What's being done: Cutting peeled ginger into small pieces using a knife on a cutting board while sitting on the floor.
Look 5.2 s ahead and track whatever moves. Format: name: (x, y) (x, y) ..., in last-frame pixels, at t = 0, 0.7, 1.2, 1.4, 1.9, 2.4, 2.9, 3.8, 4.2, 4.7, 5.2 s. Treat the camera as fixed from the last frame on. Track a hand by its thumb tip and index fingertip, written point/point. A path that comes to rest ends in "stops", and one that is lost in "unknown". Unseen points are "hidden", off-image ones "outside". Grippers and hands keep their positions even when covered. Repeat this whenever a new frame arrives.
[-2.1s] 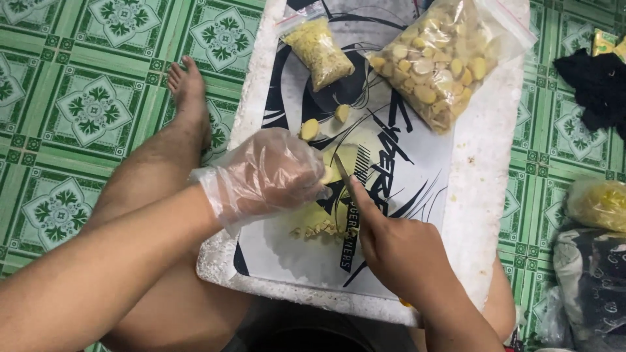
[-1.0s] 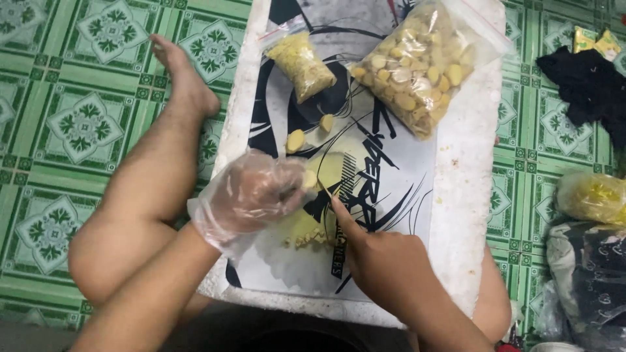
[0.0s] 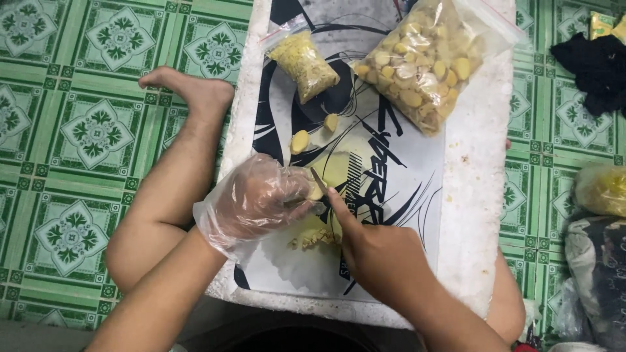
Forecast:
knife with yellow handle: (337, 205) (331, 205) (335, 214) (343, 220) (375, 208) (385, 198) (370, 188) (360, 195) (353, 203) (361, 194) (364, 198)
peeled ginger piece, chopped up: (314, 191) (302, 184) (300, 188) (304, 185) (303, 190) (304, 193) (310, 191) (319, 200) (321, 203) stops
left hand: (147, 82)/(177, 93) (159, 69)/(152, 76) (186, 49)/(156, 70) (177, 51)/(152, 74) (177, 51)/(149, 75) (167, 53)/(149, 73) (140, 81)/(154, 74) (134, 90)/(150, 78) (130, 85)/(148, 77) (134, 83)/(155, 76) (134, 77)/(155, 70)
right hand: (344, 234)/(333, 186) (335, 227)/(329, 179) (333, 240)/(331, 190) (353, 252)/(339, 203) (399, 230)/(372, 199) (391, 198)/(377, 192) (364, 187)/(364, 195) (359, 194)/(354, 198) (363, 203)/(349, 204) (366, 189)/(356, 193) (371, 196)/(357, 199)

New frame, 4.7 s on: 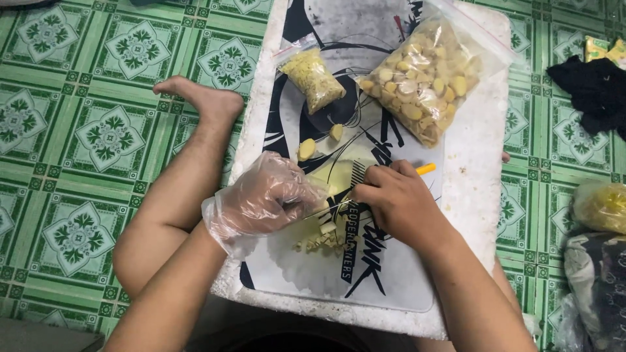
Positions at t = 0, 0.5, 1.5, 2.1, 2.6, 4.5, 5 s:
knife with yellow handle: (360, 197) (363, 201) (361, 202) (356, 213) (362, 203) (257, 157) (301, 172)
peeled ginger piece, chopped up: (321, 207) (322, 211) (311, 217) (309, 219) (309, 219) hidden hidden
left hand: (154, 92)/(171, 88) (154, 87)/(172, 82) (201, 76)/(174, 94) (216, 75)/(174, 93) (207, 84)/(173, 93) unknown
right hand: (364, 192)/(355, 195) (369, 199)/(356, 201) (357, 203)/(354, 204) (344, 217)/(348, 218) (364, 209)/(343, 202) (201, 199)/(204, 201) (360, 59)/(390, 52)

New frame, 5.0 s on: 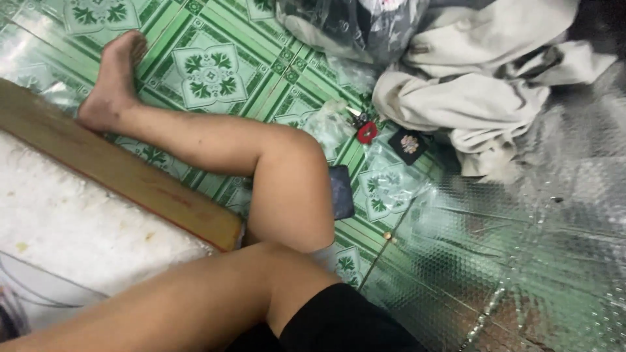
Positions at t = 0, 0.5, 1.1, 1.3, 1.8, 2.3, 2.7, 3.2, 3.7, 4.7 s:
knife with yellow handle: (136, 260) (188, 231) (174, 256) (179, 263) (186, 280) (181, 266) (181, 268) (178, 264) (164, 264) (164, 234)
peeled ginger piece, chopped up: hidden hidden (87, 343) (80, 350) (88, 345) (82, 343) (93, 332) outside outside outside
small peeled ginger chunk: outside outside outside outside outside outside outside outside outside (4, 351)
right hand: (99, 84)/(111, 49) (165, 271)/(172, 277) (158, 288)/(161, 291) (162, 293)/(165, 293) (165, 299)/(164, 306) (173, 275)/(159, 293) (172, 277)/(155, 290) (183, 262)/(171, 271) (167, 261)/(154, 271) (169, 237)/(160, 240)

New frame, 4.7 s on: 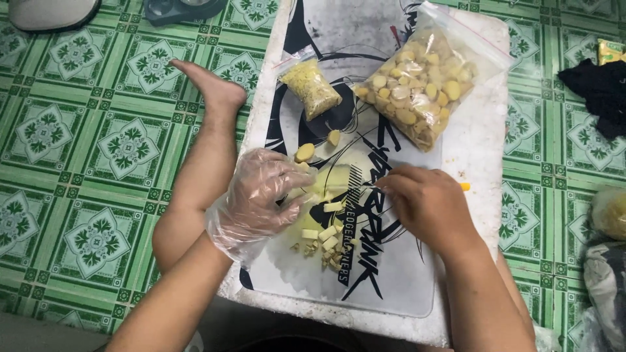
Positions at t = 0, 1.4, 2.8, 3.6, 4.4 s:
knife with yellow handle: (389, 187) (402, 230) (411, 278) (413, 323) (401, 268)
peeled ginger piece, chopped up: (326, 227) (326, 227) (336, 257) (321, 256) (309, 244)
left hand: (306, 198)/(316, 183) (295, 199)/(298, 191) (340, 271)/(339, 236) (309, 280)/(293, 223) (311, 264)/(301, 240)
right hand: (390, 192)/(382, 188) (411, 258)/(408, 229) (417, 300)/(421, 271) (430, 346)/(425, 317) (420, 298)/(424, 274)

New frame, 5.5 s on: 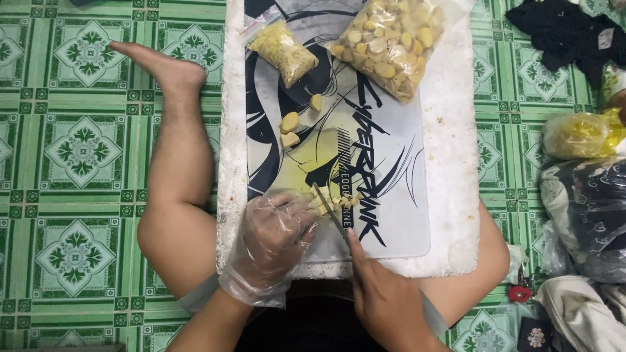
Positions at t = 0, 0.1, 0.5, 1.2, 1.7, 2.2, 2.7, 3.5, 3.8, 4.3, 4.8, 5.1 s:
knife with yellow handle: (345, 235) (347, 237) (340, 226) (348, 238) (347, 225) (341, 225) (364, 239) (336, 230) (334, 233) (364, 229) (361, 236) (350, 234)
left hand: (312, 224)/(317, 212) (312, 224)/(318, 213) (316, 220)/(319, 212) (313, 210)/(315, 210) (320, 221)/(324, 201) (322, 208)/(323, 193) (320, 206)/(321, 191) (309, 221)/(315, 211) (309, 217)/(314, 213) (313, 219)/(319, 207) (316, 221)/(315, 203) (310, 224)/(315, 202)
right hand: (356, 274)/(355, 229) (357, 275)/(356, 230) (349, 263)/(345, 220) (359, 279)/(355, 232) (356, 266)/(352, 219) (347, 257)/(344, 213) (374, 280)/(370, 233) (346, 265)/(342, 221) (348, 270)/(342, 226) (374, 272)/(373, 226) (372, 273)/(369, 232) (361, 271)/(357, 230)

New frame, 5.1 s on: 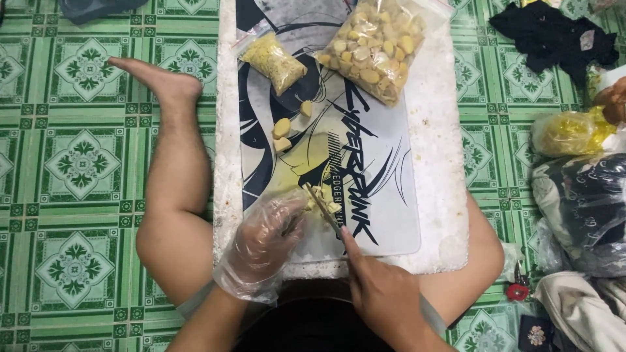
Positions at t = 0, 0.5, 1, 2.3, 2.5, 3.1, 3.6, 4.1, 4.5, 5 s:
knife with yellow handle: (341, 233) (332, 224) (335, 225) (330, 235) (327, 237) (325, 228) (339, 239) (326, 236) (333, 234) (331, 235)
left hand: (302, 223)/(305, 200) (303, 224)/(308, 208) (300, 222)/(301, 200) (295, 225)/(298, 205) (295, 224)/(297, 204) (297, 218)/(297, 201) (292, 222)/(288, 196) (293, 223)/(290, 198) stops
right hand: (353, 269)/(348, 228) (343, 261)/(335, 217) (345, 260)/(338, 217) (344, 271)/(336, 227) (340, 273)/(332, 229) (338, 265)/(329, 223) (350, 274)/(346, 232) (340, 272)/(332, 229) (347, 271)/(339, 229) (346, 273)/(335, 228)

